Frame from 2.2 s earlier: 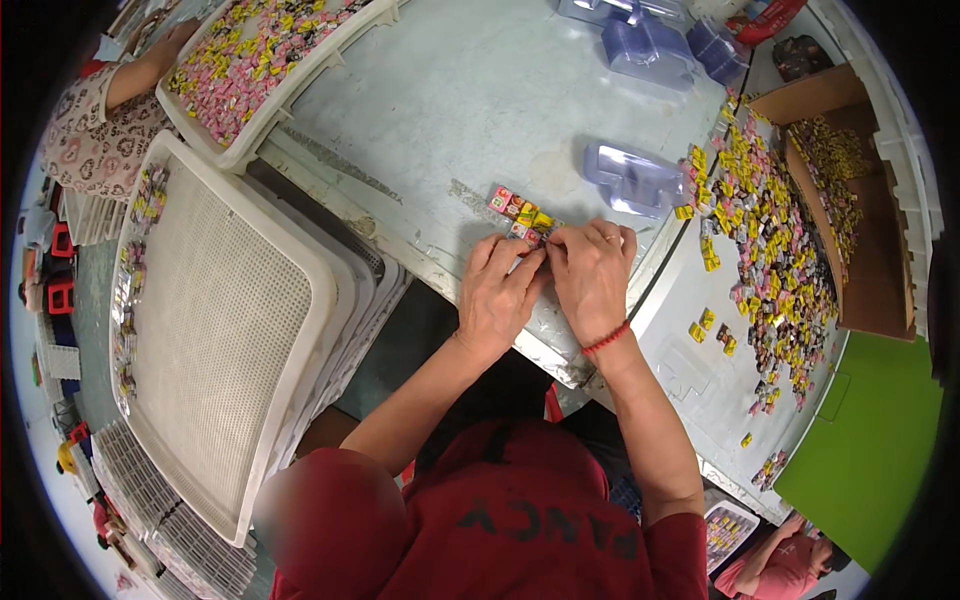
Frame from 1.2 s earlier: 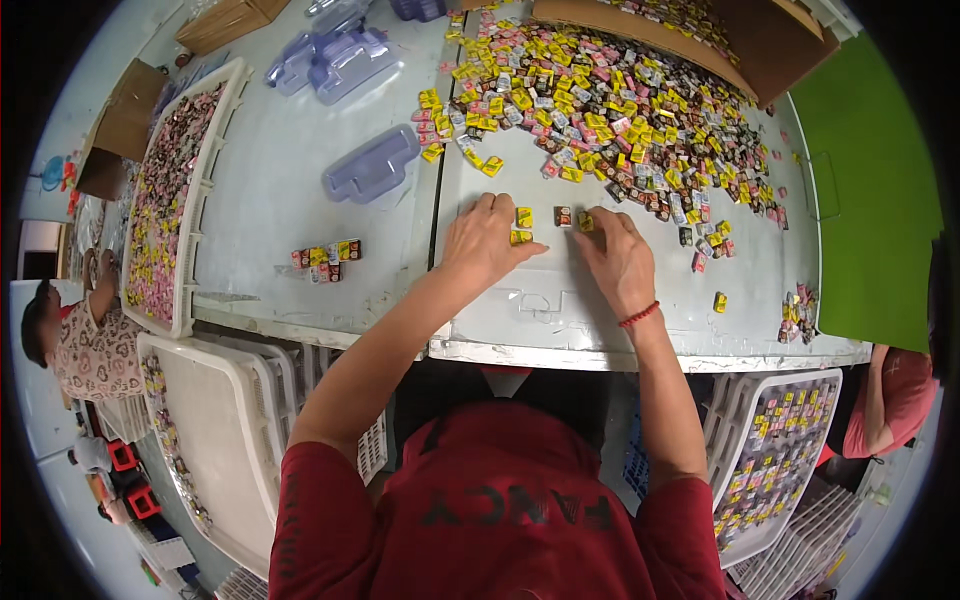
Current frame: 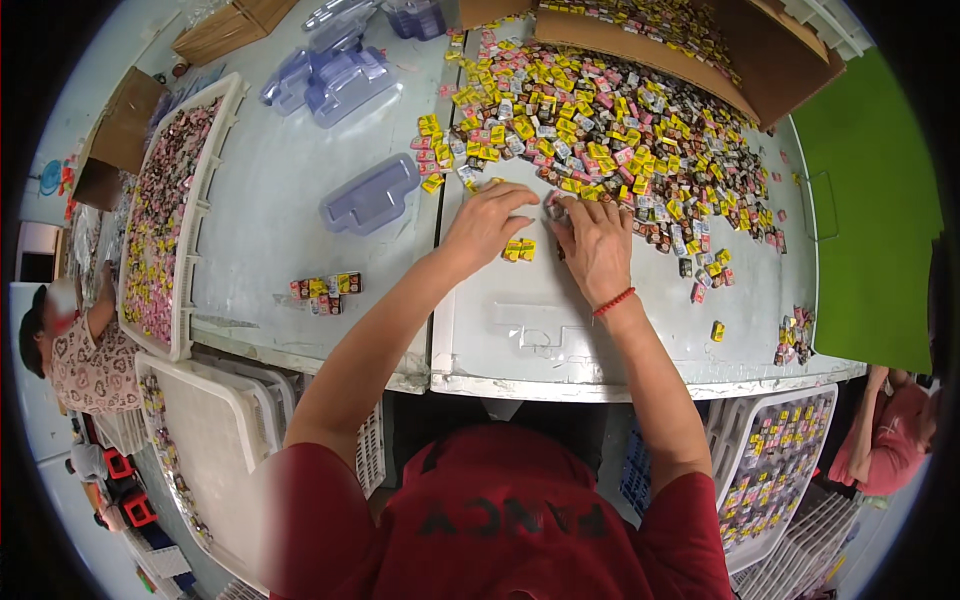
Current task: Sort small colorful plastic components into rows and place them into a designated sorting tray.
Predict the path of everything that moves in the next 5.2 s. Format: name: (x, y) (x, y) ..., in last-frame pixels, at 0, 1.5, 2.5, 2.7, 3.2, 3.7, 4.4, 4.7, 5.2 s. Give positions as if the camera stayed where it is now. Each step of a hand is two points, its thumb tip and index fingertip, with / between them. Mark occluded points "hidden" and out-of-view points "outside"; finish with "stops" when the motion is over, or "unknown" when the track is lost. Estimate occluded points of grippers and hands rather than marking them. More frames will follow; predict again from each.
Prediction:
yellow wrapped piece: (511, 250) (511, 250) hidden hidden hidden (523, 246) (526, 244) stops
silver wrapped piece: (555, 208) (551, 256) (553, 250) (553, 251) (552, 253) (551, 255) (551, 255) (551, 255) (556, 247)
yellow wrapped piece: hidden hidden (592, 235) (592, 235) (592, 235) (595, 245) (592, 271) (594, 267) hidden
left hand: (527, 224)/(532, 203) (506, 238)/(505, 216) (542, 269)/(550, 233) (551, 272)/(556, 232) (564, 286)/(575, 249) (509, 271)/(519, 230) (514, 263)/(518, 229) (512, 267)/(521, 226) (531, 256)/(539, 233)
right hand: (560, 221)/(565, 199) (554, 181)/(549, 169) (580, 272)/(587, 245) (587, 271)/(597, 245) (589, 273)/(595, 258) (600, 254)/(603, 234) (595, 280)/(599, 260) (588, 281)/(597, 253) (582, 267)/(580, 240)

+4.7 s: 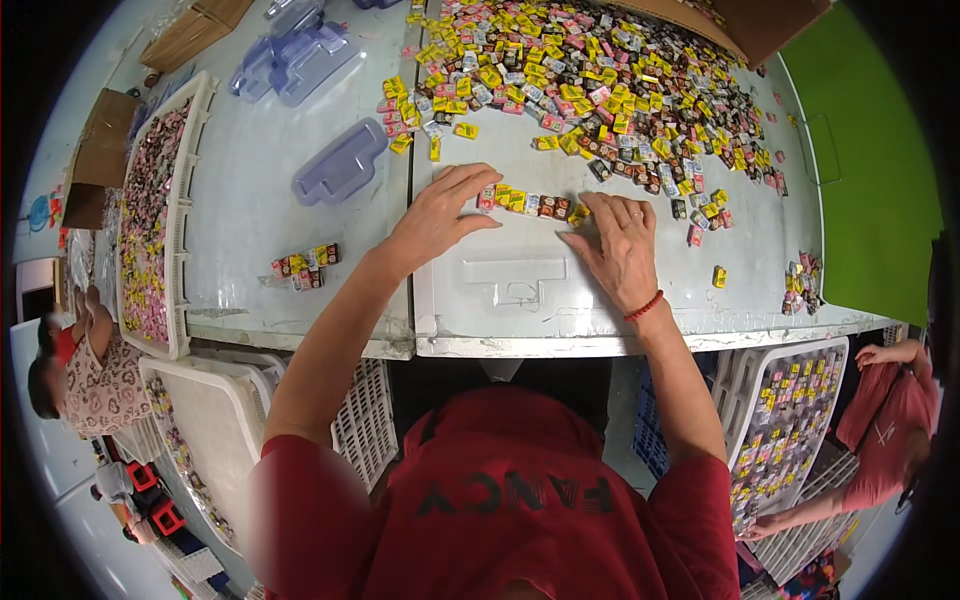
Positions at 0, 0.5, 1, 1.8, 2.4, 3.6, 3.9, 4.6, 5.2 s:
yellow wrapped piece: (518, 201) (524, 195) (502, 268) stops
yellow wrapped piece: (504, 195) (512, 193) (491, 269) stops
brown wrapped piece: (547, 206) (551, 200) (531, 268) stops
brown wrapped piece: (561, 208) (563, 203) (544, 268) stops
silver wrapped piece: (533, 204) (537, 197) (516, 268) (512, 267) (520, 266) stops
pink wrapped piece: (486, 196) hidden hidden (470, 273) (457, 269) (477, 266) stops
yellow wrapped piece: (578, 214) hidden hidden (555, 259) (556, 260) (562, 266) stops
left hand: (493, 221)/(497, 179) (512, 209)/(518, 184) (495, 282)/(496, 260) (482, 290)/(472, 267) (467, 281)/(459, 273) (490, 305)/(479, 268) (523, 318)/(512, 254) (521, 312)/(514, 256) (528, 314)/(515, 251)
right hand: (575, 230)/(581, 199) (567, 216)/(562, 187) (554, 277)/(545, 248) (549, 278)/(555, 261) (550, 276)/(558, 261) (537, 311)/(557, 259) (555, 311)/(577, 258) (567, 273)/(567, 251) (562, 293)/(567, 262)

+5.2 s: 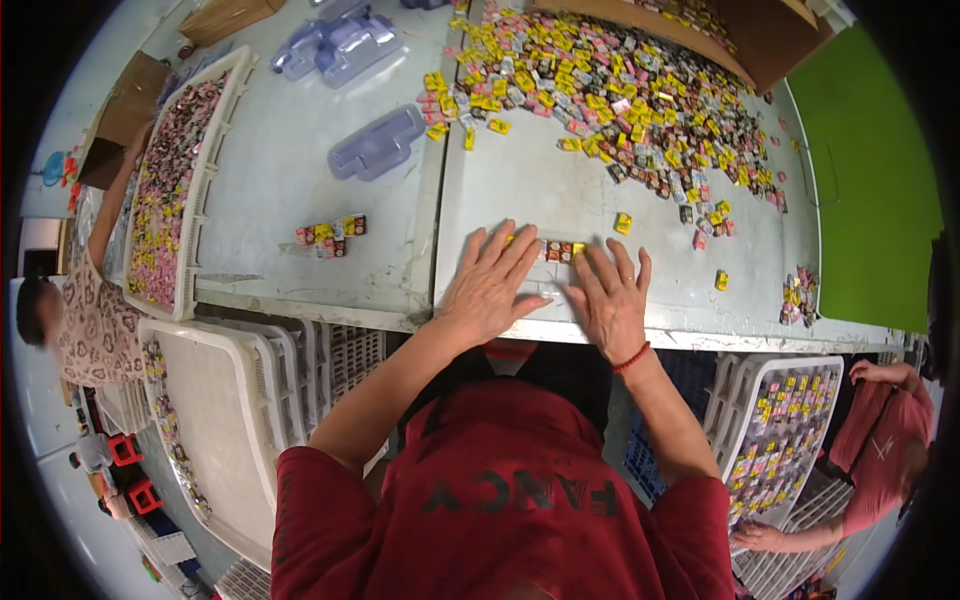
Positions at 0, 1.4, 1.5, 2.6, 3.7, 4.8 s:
black wrapped piece: hidden (531, 192) (532, 196) (548, 204) (544, 197) (553, 276)
silver wrapped piece: hidden (521, 179) (519, 184) (519, 184) (528, 194) (537, 275)
yellow wrapped piece: hidden hidden (500, 190) (493, 209) (512, 198) hidden
yellow wrapped piece: hidden hidden (507, 173) (512, 207) stops
left hand: (540, 303)/(532, 241) (514, 169)/(520, 143) (499, 165)/(503, 141) (493, 222)/(493, 199) (507, 207)/(516, 186) (524, 291)/(531, 273)
right hand: (573, 285)/(580, 256) (558, 174)/(546, 159) (564, 180)/(553, 162) (545, 216)/(548, 189) (541, 207)/(548, 182) (552, 289)/(555, 270)

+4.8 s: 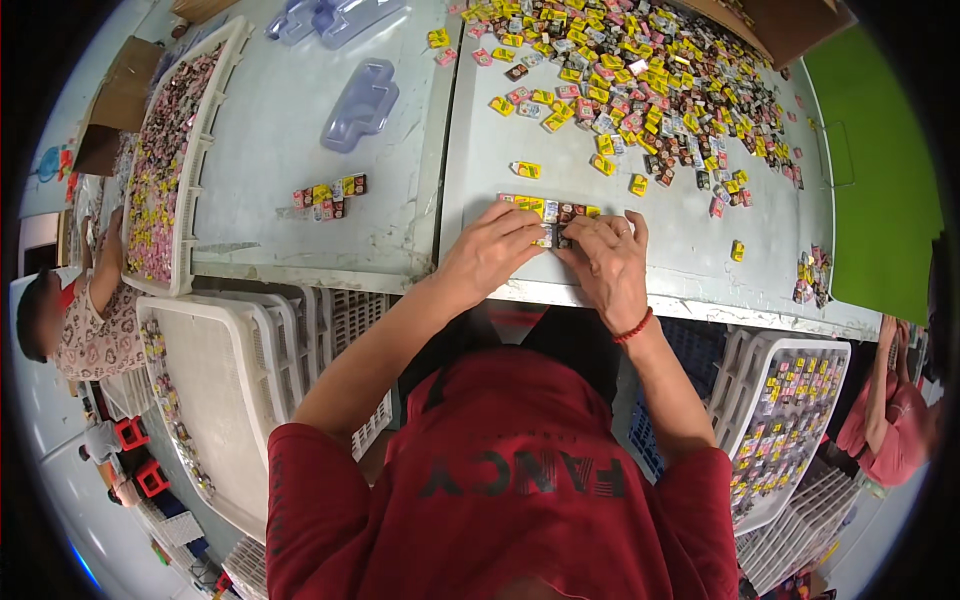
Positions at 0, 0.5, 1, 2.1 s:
left hand: (534, 252)/(541, 233) (540, 242)/(540, 227) (544, 259)/(546, 234) (503, 193)/(498, 183)
right hand: (563, 250)/(567, 230) (561, 245)/(567, 232) (584, 243)/(584, 223) (614, 226)/(625, 207)

